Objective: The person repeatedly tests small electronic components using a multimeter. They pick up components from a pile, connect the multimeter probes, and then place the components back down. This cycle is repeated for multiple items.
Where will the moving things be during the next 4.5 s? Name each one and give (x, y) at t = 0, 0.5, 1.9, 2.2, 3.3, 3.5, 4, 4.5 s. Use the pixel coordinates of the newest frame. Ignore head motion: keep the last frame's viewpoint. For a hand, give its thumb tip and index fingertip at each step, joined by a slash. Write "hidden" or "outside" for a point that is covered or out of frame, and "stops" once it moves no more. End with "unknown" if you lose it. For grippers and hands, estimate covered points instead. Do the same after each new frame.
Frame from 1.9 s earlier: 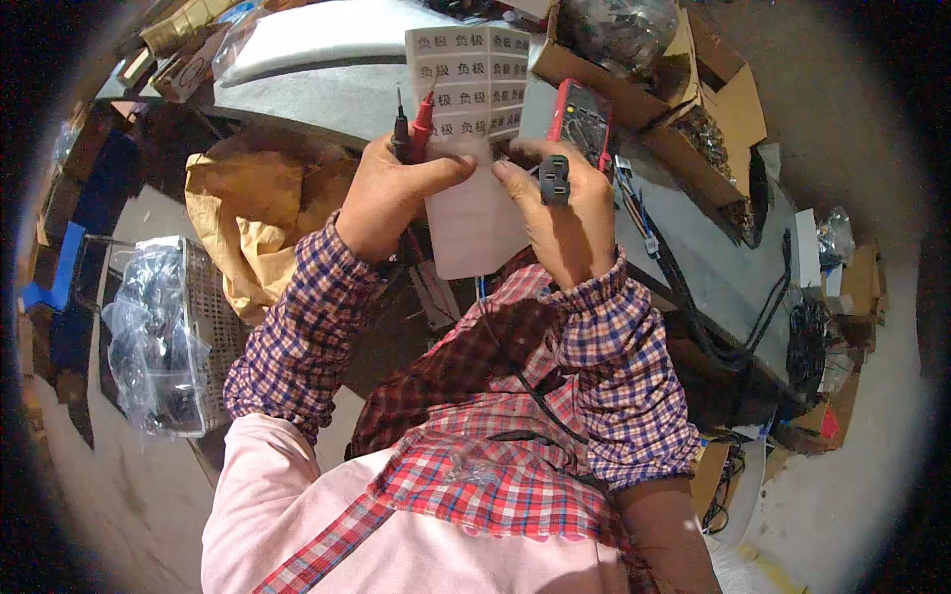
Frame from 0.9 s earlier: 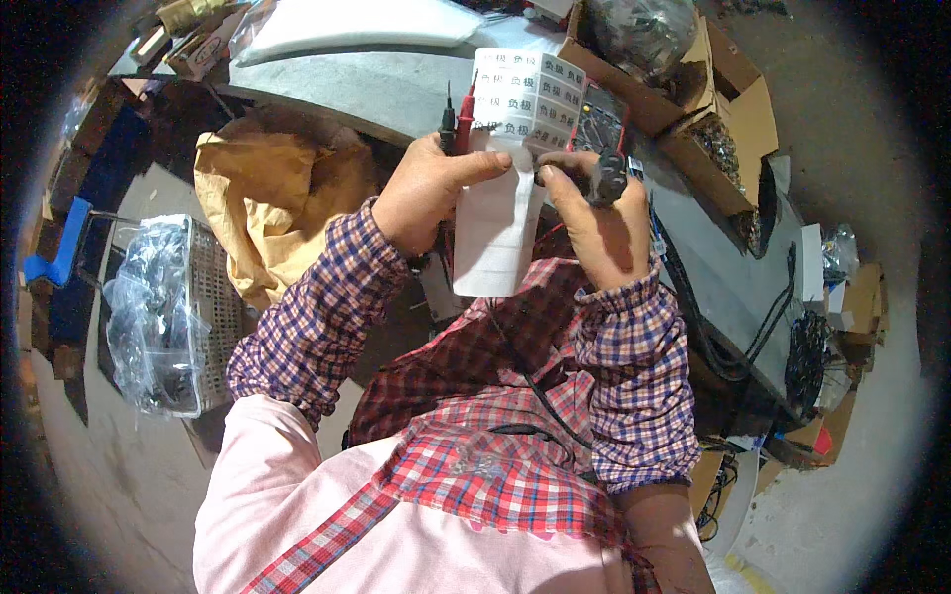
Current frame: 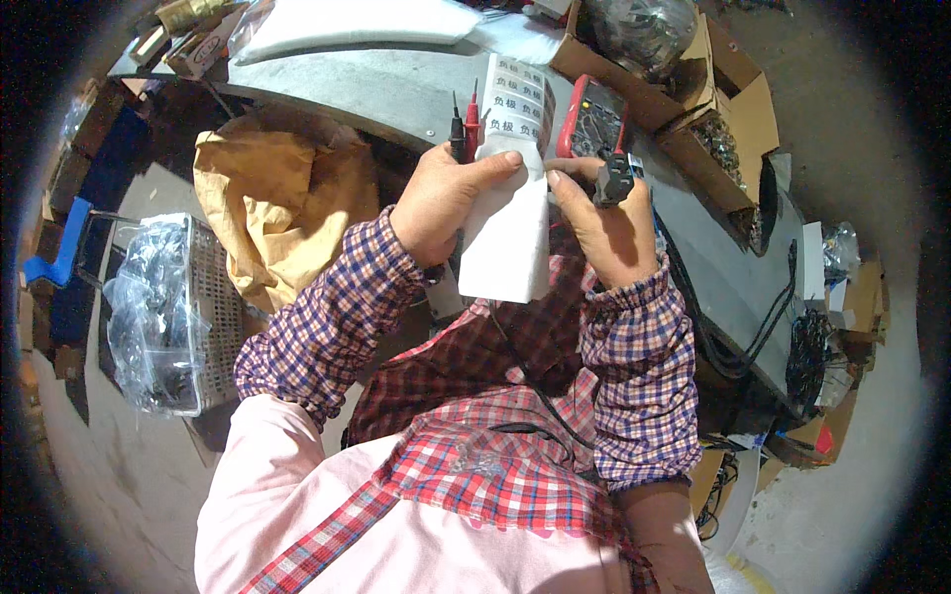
white sheet of printed labels: (510, 178) (516, 180) (471, 74) stops
small white sticker label: hidden hidden (436, 188) (448, 247) (514, 246) (521, 223) (512, 193) (507, 200)
black power cable with connector: (612, 180) (576, 193) (521, 266) (488, 312) (640, 228) (628, 226) (556, 266) (583, 304)
red multimeter probe: (473, 128) (487, 139) (389, 180) (409, 234) (466, 226) (479, 209) (448, 191) (452, 192)
black multimeter probe: (456, 135) (469, 142) (377, 186) (395, 240) (448, 231) (462, 214) (431, 195) (435, 198)
left hand: (519, 159)/(522, 160) (534, 170)/(528, 169) (424, 196)/(423, 203) (432, 252)/(430, 258) (493, 248)/(490, 259) (505, 228)/(499, 242) (489, 201)/(479, 218) (490, 209)/(490, 215)
right hand: (555, 177)/(554, 171) (555, 185)/(561, 177) (518, 272)/(520, 258) (518, 310)/(514, 298) (590, 213)/(583, 223) (573, 213)/(566, 223) (569, 252)/(570, 218) (560, 249)/(560, 247)

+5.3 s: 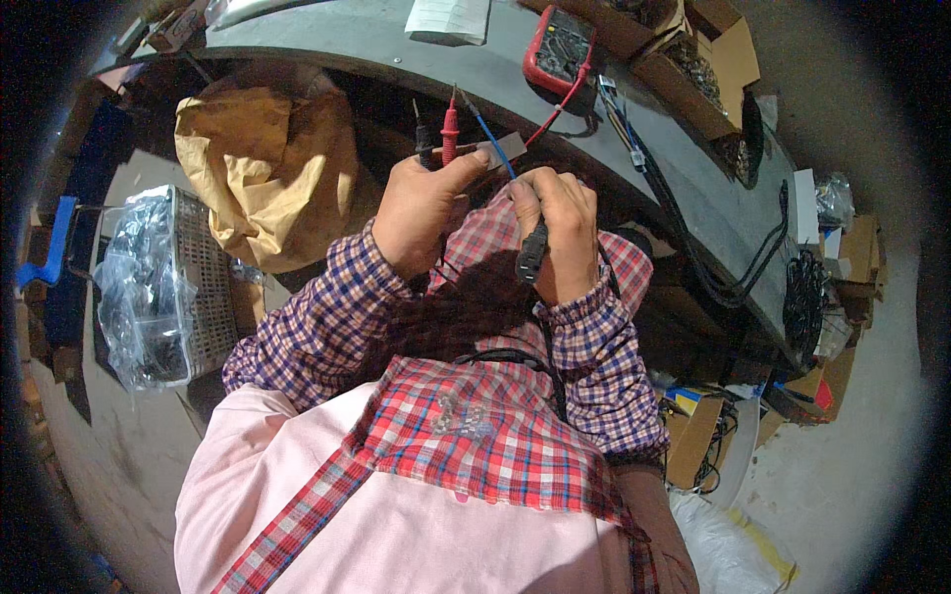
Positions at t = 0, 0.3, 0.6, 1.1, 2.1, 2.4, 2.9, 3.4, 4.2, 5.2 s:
small white sticker label: (504, 148) (509, 155) (487, 167) (496, 169) (491, 166) (490, 163) (458, 174) (462, 215) hidden hidden
black power cable with connector: (532, 254) (535, 253) (576, 248) (556, 247) (530, 238) (524, 235) (578, 248) (571, 288) (551, 237) (523, 226)
red multimeter probe: (450, 135) (464, 145) (434, 151) (439, 163) (434, 158) (436, 153) (424, 161) (424, 183) (522, 201) (476, 219)
black multimeter probe: (423, 144) (433, 154) (407, 157) (423, 167) (419, 162) (421, 157) (410, 164) (409, 192) (497, 210) (456, 255)
left hand: (483, 153)/(481, 169) (478, 161)/(478, 179) (453, 186)/(469, 180) (481, 182)/(473, 195) (478, 170)/(474, 182) (482, 167)/(473, 181) (462, 175)/(464, 180) (434, 203)/(426, 217) (539, 237)/(538, 220) (437, 229)/(499, 195)
right hand: (517, 186)/(524, 189) (515, 189)/(522, 193) (517, 195)/(512, 213) (519, 198)/(523, 205) (510, 204)/(522, 204) (508, 200)/(521, 200) (550, 187)/(549, 165) (572, 280)/(555, 263) (535, 244)/(533, 211) (539, 245)/(527, 209)

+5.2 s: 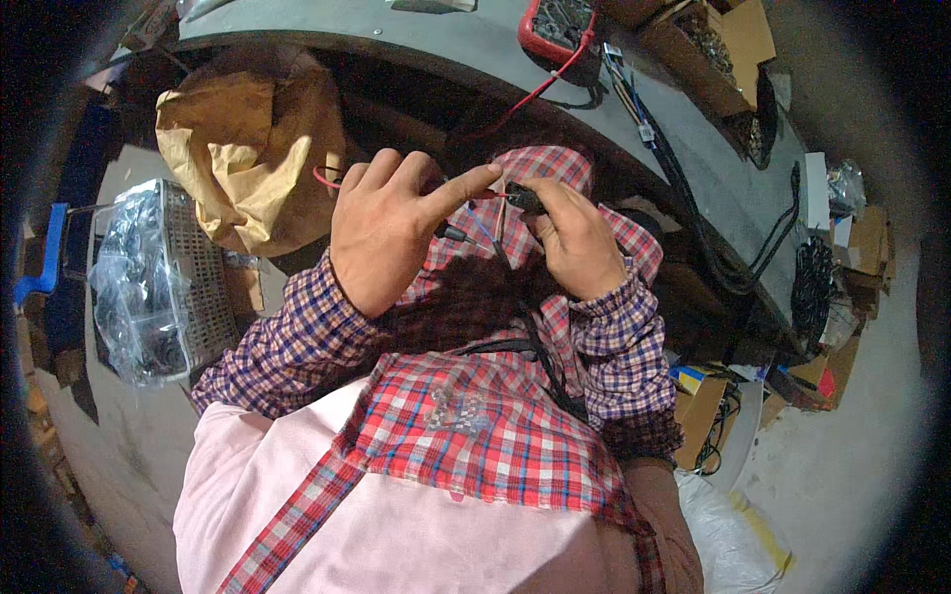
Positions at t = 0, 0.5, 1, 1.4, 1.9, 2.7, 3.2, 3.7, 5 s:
small white sticker label: hidden hidden hidden hidden hidden (470, 183) (492, 149) (518, 154) (494, 172)
black power cable with connector: (523, 199) (530, 216) (525, 203) (527, 205) (567, 166) (550, 175) (538, 159) (559, 163) (520, 186)
red multimeter probe: (473, 192) (477, 204) (476, 189) (488, 188) (525, 72) (492, 91) (496, 69) (557, 64) (475, 97)
black multimeter probe: (452, 232) (449, 236) (456, 224) (467, 222) (433, 199) (405, 146) (399, 99) (422, 123) (429, 124)
left hand: (430, 204)/(496, 165) (443, 208)/(453, 188) (444, 197)/(455, 177) (461, 192)/(472, 173) (430, 159)/(444, 135) (429, 165)/(417, 150) (424, 102)/(402, 78) (425, 130)/(408, 121) (432, 125)/(423, 126)
right hand: (540, 219)/(527, 180) (539, 236)/(537, 209) (537, 218)/(536, 195) (537, 218)/(536, 197) (542, 180)/(565, 151) (519, 190)/(520, 179) (500, 170)/(508, 150) (518, 162)/(510, 173) (496, 180)/(494, 175)

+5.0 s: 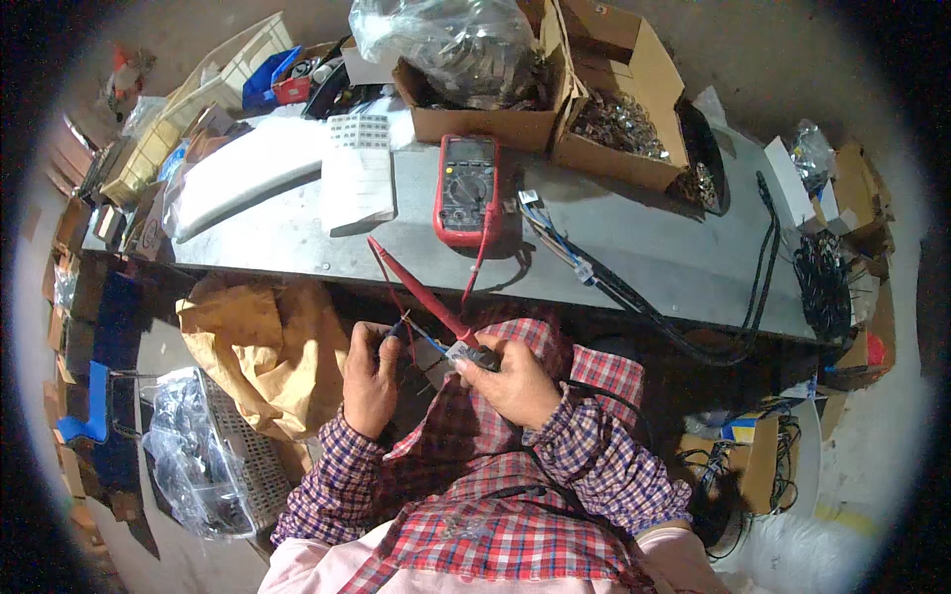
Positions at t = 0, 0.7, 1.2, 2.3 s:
black power cable with connector: (483, 358) (519, 374) (747, 405) hidden
red multimeter probe: (423, 294) (449, 363) (319, 263) (385, 287)
black multimeter probe: (391, 336) hidden hidden (374, 304)
left hand: (392, 337)/(387, 337) (414, 366)/(426, 346) (334, 270)/(334, 252) (383, 302)/(386, 290)
right hand: (459, 363)/(461, 353) (538, 382)/(537, 367) (741, 397)/(750, 400) (603, 261)/(605, 252)

